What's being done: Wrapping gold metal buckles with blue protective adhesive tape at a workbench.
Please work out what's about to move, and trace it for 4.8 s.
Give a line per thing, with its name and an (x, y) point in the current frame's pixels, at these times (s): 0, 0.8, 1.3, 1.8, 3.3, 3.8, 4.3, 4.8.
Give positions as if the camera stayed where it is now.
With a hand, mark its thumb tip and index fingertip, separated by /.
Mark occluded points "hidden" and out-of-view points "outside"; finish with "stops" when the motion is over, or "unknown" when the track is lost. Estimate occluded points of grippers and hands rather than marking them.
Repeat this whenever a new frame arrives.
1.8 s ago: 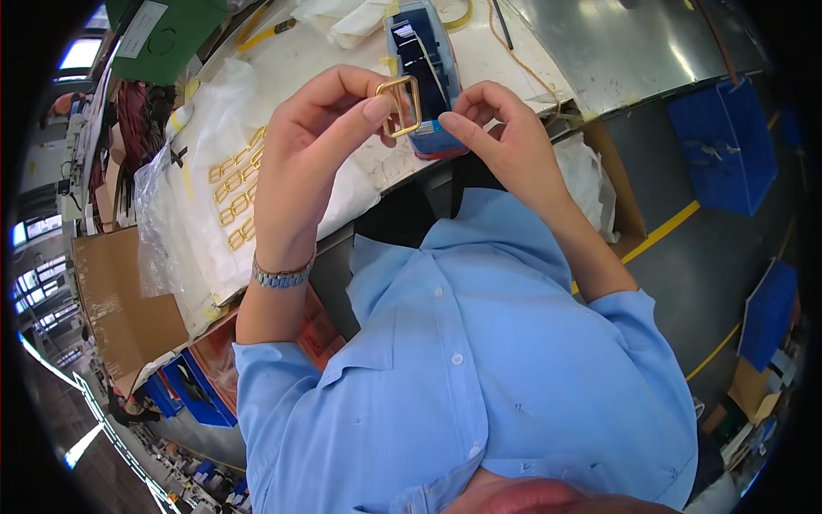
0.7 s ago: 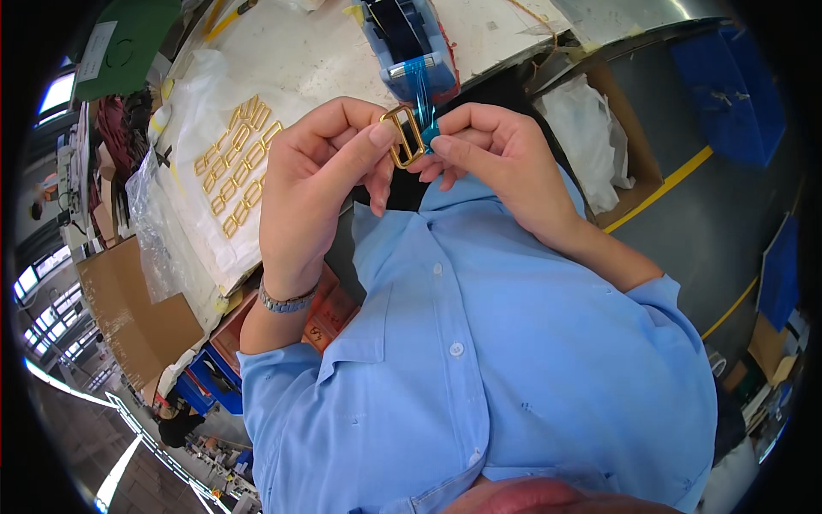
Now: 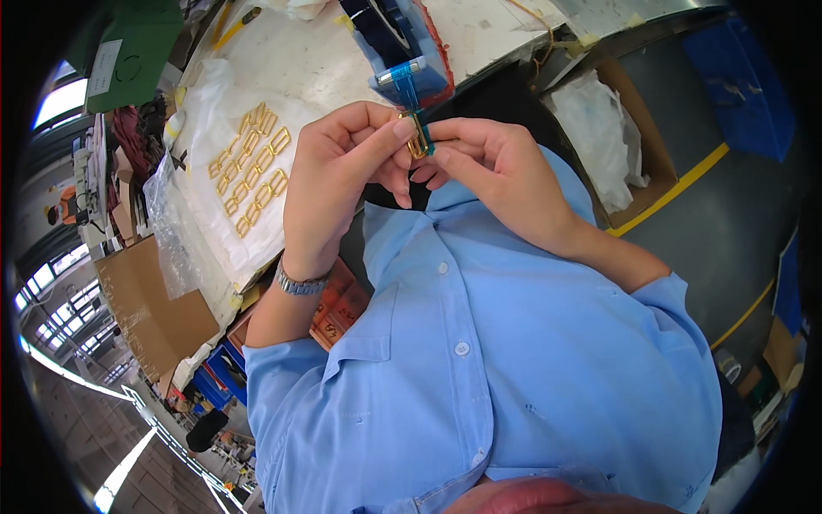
gold metal buckle: (415, 135) (414, 133) (416, 132) (415, 120) (420, 140) (413, 115) (406, 105) (407, 109)
blue adhesive tape strip: (411, 100) (409, 92) (408, 90) (407, 84) (410, 95) (404, 84) stops
left hand: (405, 119)/(411, 131) (385, 115)/(403, 127) (402, 124)/(429, 121) (403, 126)/(423, 127) (418, 164)/(419, 149) (404, 109)/(412, 117) (410, 104)/(416, 120) (385, 109)/(384, 111)
right hand: (436, 152)/(416, 145) (440, 136)/(415, 148) (443, 132)/(416, 149) (433, 147)/(430, 108) (413, 158)/(401, 156) (426, 144)/(405, 127) (410, 123)/(400, 115) (405, 130)/(399, 116)

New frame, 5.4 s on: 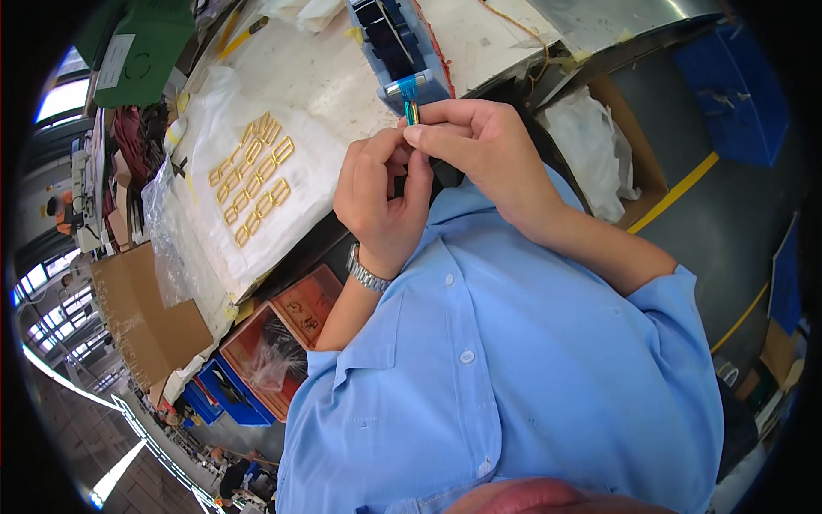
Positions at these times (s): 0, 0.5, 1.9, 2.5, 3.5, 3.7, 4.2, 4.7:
gold metal buckle: (412, 118) (412, 126) (411, 124) (417, 125) (437, 184) (432, 188) (404, 193) (408, 214)
left hand: (414, 146)/(406, 136) (419, 147)/(403, 124) (396, 117)/(398, 108) (412, 113)/(406, 114) (419, 179)/(422, 173) (411, 176)/(413, 166) (395, 210)/(391, 180) (403, 239)/(386, 213)
right hand: (414, 131)/(404, 134) (416, 131)/(405, 150) (412, 146)/(405, 121) (414, 147)/(418, 138) (445, 175)/(431, 175) (437, 177)/(431, 188) (398, 171)/(402, 193) (402, 205)/(411, 216)

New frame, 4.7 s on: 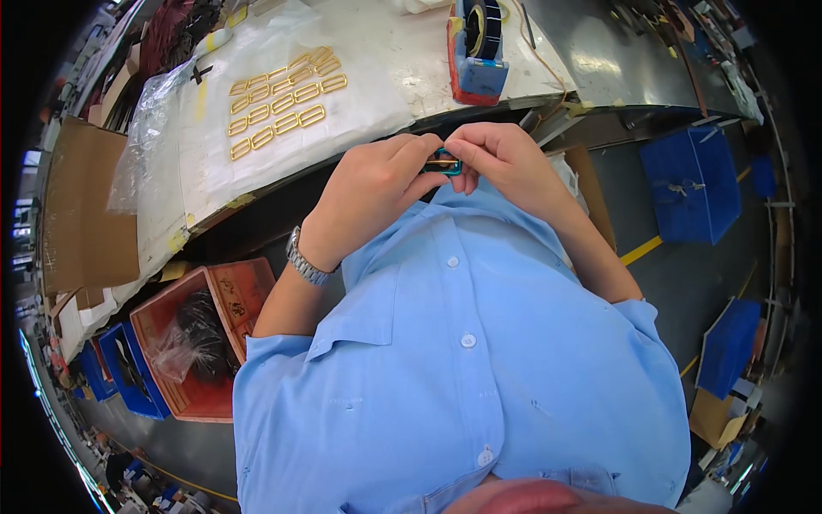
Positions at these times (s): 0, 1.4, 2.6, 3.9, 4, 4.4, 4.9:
gold metal buckle: (443, 162) (377, 94) stops
gold metal buckle: (311, 117) (312, 112) (498, 1) (487, 111) stops
blue adhesive tape strip: (487, 64) (487, 64) (485, 57) (491, 83) (491, 83) (494, 78) (491, 77)
left hand: (436, 178)/(438, 144) (307, 129)/(307, 121) outside (482, 106)/(475, 117) (483, 106)/(476, 118) (483, 105)/(472, 117) (482, 113)/(474, 112)
right hand: (451, 145)/(448, 162) (504, 93)/(490, 90) (476, 70)/(481, 71) (491, 135)/(476, 123) (490, 135)/(475, 123) (483, 128)/(469, 127) (486, 123)/(470, 124)

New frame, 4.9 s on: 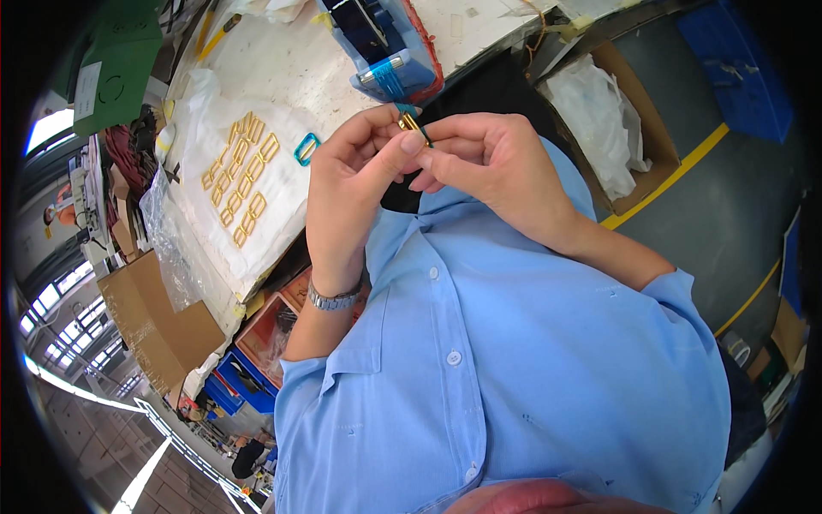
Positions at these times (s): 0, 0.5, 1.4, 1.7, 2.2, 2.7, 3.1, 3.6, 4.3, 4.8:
gold metal buckle: (415, 132) (412, 133) (404, 128) (403, 111) (397, 109) (403, 136) (402, 127) (396, 109) (401, 138) (398, 122)
left hand: (413, 133)/(412, 122) (403, 117)/(417, 123) (390, 94)/(411, 120) (387, 98)/(410, 116) (408, 133)/(395, 121) (410, 161)/(402, 152) (409, 149)/(407, 140) (389, 100)/(399, 110) (383, 118)/(390, 142) (386, 100)/(383, 122)
right hand: (418, 155)/(410, 149) (427, 166)/(407, 150) (402, 161)/(385, 93) (394, 138)/(387, 92) (393, 122)/(383, 113) (398, 151)/(390, 144) (403, 131)/(396, 123) (413, 126)/(392, 112) (400, 169)/(395, 149) (394, 153)/(387, 99)

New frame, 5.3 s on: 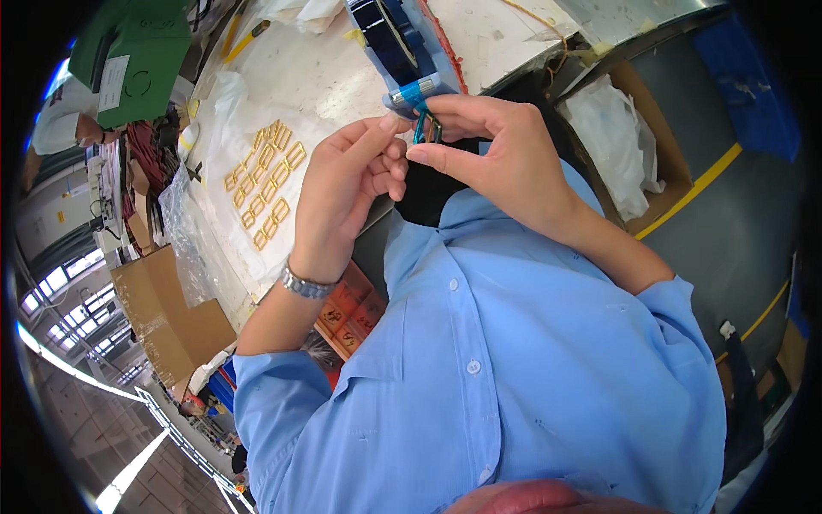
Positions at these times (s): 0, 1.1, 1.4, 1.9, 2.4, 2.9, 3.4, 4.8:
gold metal buckle: (428, 128) (440, 161) (435, 174) (431, 185) (425, 197) (405, 175) (333, 154) (332, 158)
left hand: (398, 125)/(411, 135) (448, 175)/(433, 142) (427, 183)/(418, 148) (429, 192)/(422, 165) (412, 193)/(417, 183) (401, 191)/(387, 164) (343, 169)/(325, 148) (277, 211)/(272, 203)
right hand: (415, 154)/(417, 115) (446, 168)/(446, 164) (451, 202)/(443, 170) (449, 207)/(433, 167) (437, 183)/(434, 178) (413, 164)/(418, 177) (404, 172)/(398, 179) (423, 83)/(443, 67)

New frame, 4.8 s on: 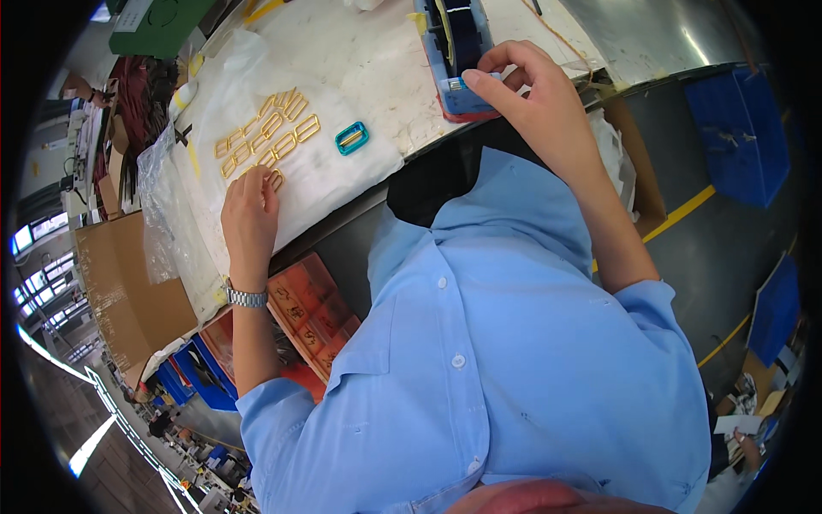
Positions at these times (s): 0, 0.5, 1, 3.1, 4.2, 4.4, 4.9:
gold metal buckle: (274, 181) (261, 175) outside (472, 174) (467, 165) (467, 163) (468, 149)
blue adhesive tape strip: (470, 82) (470, 82) (475, 78) (492, 129) (485, 121) (486, 118) (483, 106)
left hand: (270, 186)/(266, 176) (264, 182)/(259, 179) outside (466, 189)/(457, 187) (463, 175)/(452, 182) (462, 172)/(450, 179) (464, 147)/(454, 159)
right hand: (470, 80)/(486, 71) (471, 77)/(488, 70) (461, 81)/(480, 77) (483, 206)/(469, 170) (477, 201)/(468, 157) (472, 196)/(468, 138) (464, 181)/(460, 127)

